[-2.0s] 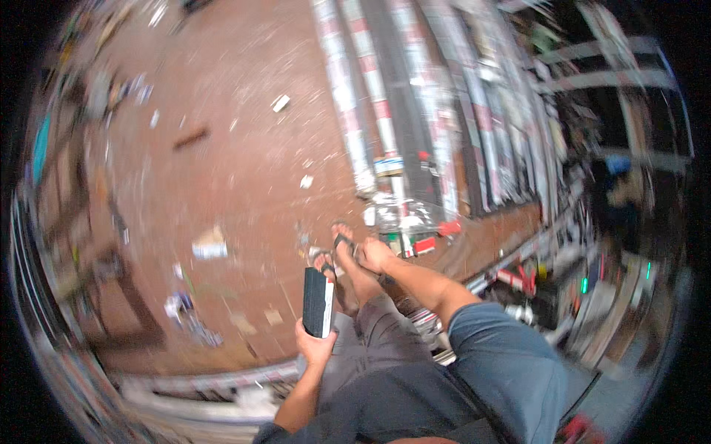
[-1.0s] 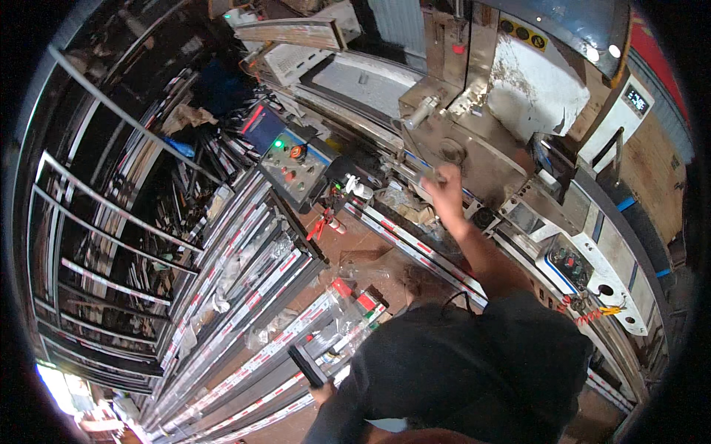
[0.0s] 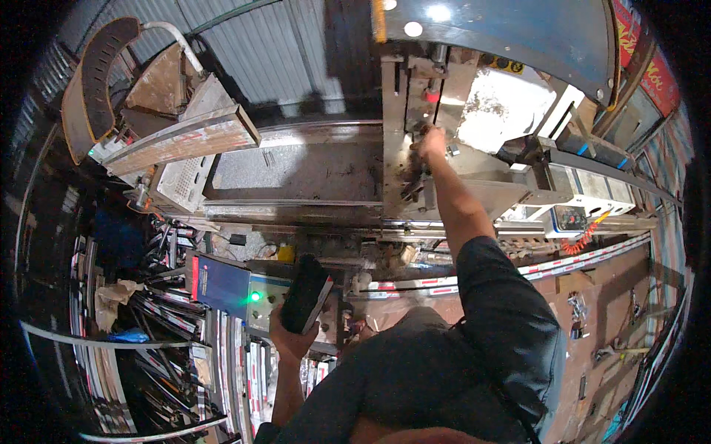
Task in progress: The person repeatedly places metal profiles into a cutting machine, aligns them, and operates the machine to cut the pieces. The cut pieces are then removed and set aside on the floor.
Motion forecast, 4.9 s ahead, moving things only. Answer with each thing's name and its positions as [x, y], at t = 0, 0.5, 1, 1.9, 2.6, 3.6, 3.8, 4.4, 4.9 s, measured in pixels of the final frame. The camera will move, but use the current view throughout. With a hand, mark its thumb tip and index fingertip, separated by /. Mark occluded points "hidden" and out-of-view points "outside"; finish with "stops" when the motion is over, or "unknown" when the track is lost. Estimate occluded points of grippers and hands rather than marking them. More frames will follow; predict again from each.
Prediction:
short dark metal profile: [307, 295] [312, 254] [330, 252] [354, 175] [378, 146] [386, 143] stops
small silver metal piece: [418, 135] [409, 148] [406, 149] [400, 154] [419, 138] [421, 139] [422, 140] [421, 145] [427, 131]
left hand: [319, 324]/[287, 305] [321, 286]/[294, 263] [338, 283]/[309, 261] [341, 200]/[329, 173] [360, 162]/[357, 136] [367, 158]/[373, 128] [367, 161]/[372, 131] stops
right hand: [410, 146]/[422, 131] [406, 162]/[416, 150] [418, 148]/[417, 139] [414, 161]/[405, 150] [427, 148]/[427, 140] [426, 143]/[427, 142] [424, 144]/[427, 143] [420, 148]/[425, 146] [427, 142]/[431, 140]

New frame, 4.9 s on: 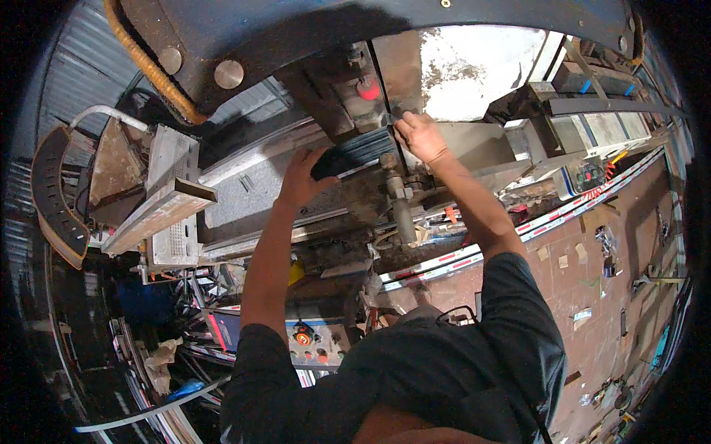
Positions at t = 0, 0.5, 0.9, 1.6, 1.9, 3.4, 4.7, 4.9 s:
left hand: [336, 181]/[326, 147] [330, 180]/[324, 144] [331, 177]/[326, 139] [333, 178]/[328, 141] [335, 178]/[328, 141] [327, 170]/[328, 137] [328, 232]/[296, 198] [328, 309]/[297, 288]
right hand: [398, 134]/[402, 131] [399, 134]/[400, 130] [393, 138]/[393, 137] [395, 138]/[403, 132] [398, 132]/[404, 131] [326, 201]/[338, 161] [352, 202]/[343, 156] [356, 198]/[346, 156]

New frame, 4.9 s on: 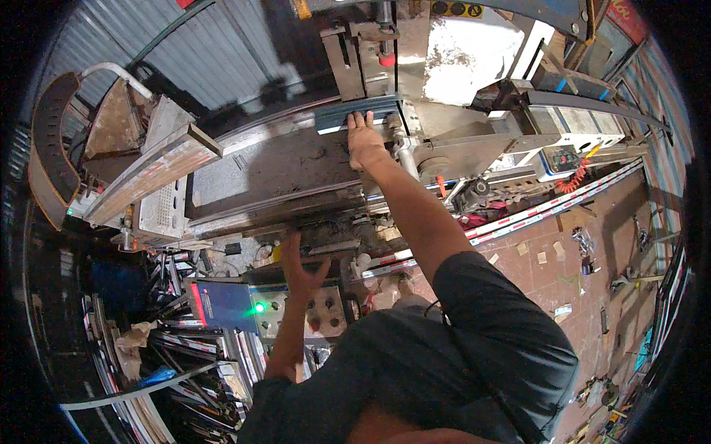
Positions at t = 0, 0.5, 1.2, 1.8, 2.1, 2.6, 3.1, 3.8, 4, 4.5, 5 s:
left hand: [327, 262]/[299, 234] [293, 344]/[272, 340] [266, 328]/[261, 321] [265, 323]/[263, 324] [264, 327]/[263, 327] [263, 328]/[260, 326] [270, 320]/[262, 325] [280, 333]/[268, 330] [280, 331]/[269, 329] [276, 324]/[267, 326] [290, 350]/[273, 344]
right hand: [359, 157]/[353, 120] [360, 155]/[355, 122] [355, 155]/[346, 124] [361, 162]/[352, 118] [361, 163]/[351, 118] [350, 163]/[349, 117] [346, 163]/[348, 121] [309, 253]/[301, 226] [315, 239]/[310, 214] [326, 263]/[320, 248] [319, 115]/[316, 132]

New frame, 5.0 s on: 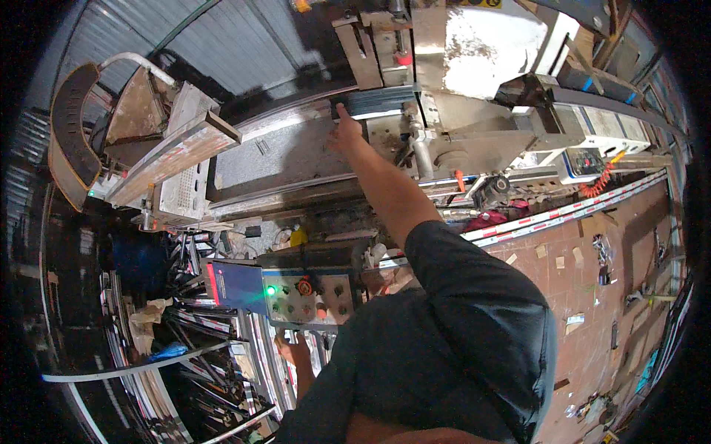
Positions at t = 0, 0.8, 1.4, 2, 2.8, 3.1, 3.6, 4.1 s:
short dark metal profile: [373, 103] [373, 103] [373, 103] [371, 103] [369, 103] [370, 101] [359, 112] [361, 108]
left hand: [297, 334]/[282, 327] [265, 256]/[259, 246] [326, 128]/[331, 103] [336, 118]/[346, 100] [335, 128]/[347, 101] stops
right hand: [338, 103]/[336, 119] [344, 196]/[351, 197] [335, 334]/[346, 323] [317, 330]/[338, 319] [330, 331]/[356, 311] stops

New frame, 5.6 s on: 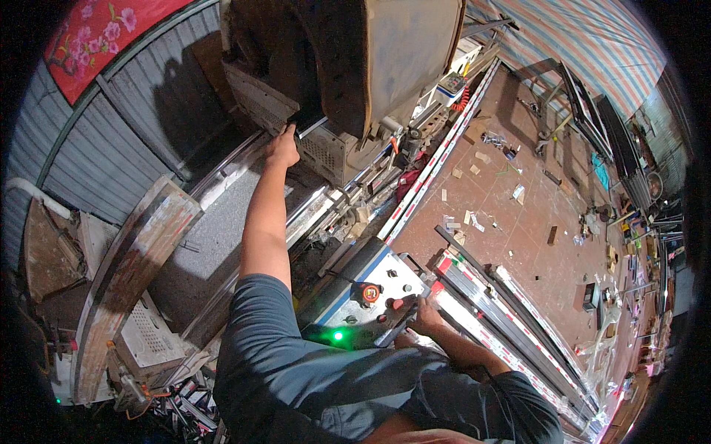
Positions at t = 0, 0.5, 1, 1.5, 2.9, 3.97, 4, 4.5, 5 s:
short dark metal profile: [308, 121] [318, 111] [319, 113] [312, 114] [313, 116] [314, 112] [309, 114] [307, 127] [286, 147]
left hand: [290, 152]/[291, 124] [293, 152]/[293, 121] [294, 151]/[293, 120] [290, 159]/[285, 127] [357, 355]/[354, 364] [282, 119]/[286, 125] [278, 123]/[280, 129] [287, 125]/[285, 139] [269, 161]/[268, 172]
right hand: [405, 324]/[418, 295] [411, 336]/[412, 301] [419, 336]/[412, 319] [417, 262]/[418, 258] [322, 130]/[320, 123] [325, 117]/[322, 119] [322, 118]/[320, 118] [339, 97]/[339, 100] [334, 105]/[333, 103]

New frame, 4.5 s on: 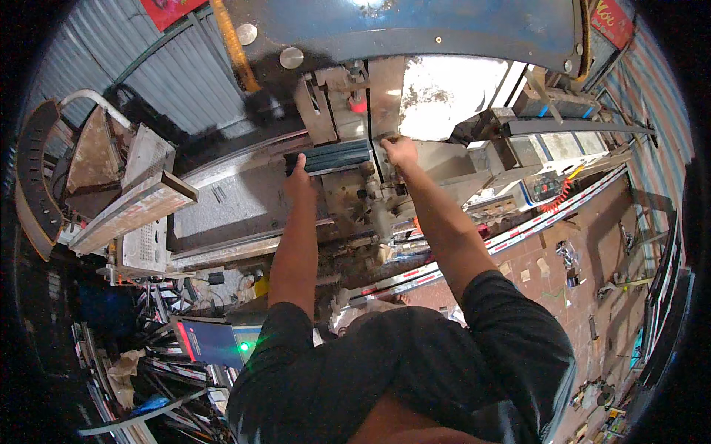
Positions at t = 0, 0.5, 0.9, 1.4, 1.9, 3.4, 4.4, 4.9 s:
short dark metal profile: [329, 159] [288, 176] [287, 257] [287, 278] [302, 274] [426, 288] [533, 316] [573, 313]
small silver metal piece: [381, 142] [368, 143] [364, 147] [356, 140] [413, 135] [472, 370] [478, 392] [542, 377]
left hand: [303, 150]/[302, 161] [259, 187]/[260, 192] [254, 271]/[254, 269] [259, 296]/[260, 294] [272, 283]/[272, 281] [428, 263]/[422, 270] [538, 306]/[531, 306] [575, 309]/[569, 306]
right hand: [384, 139]/[387, 141] [371, 148]/[375, 144] [360, 147]/[381, 142] [361, 142]/[382, 140] [427, 142]/[412, 139] [477, 368]/[468, 370] [478, 391]/[472, 391] [542, 380]/[538, 380]

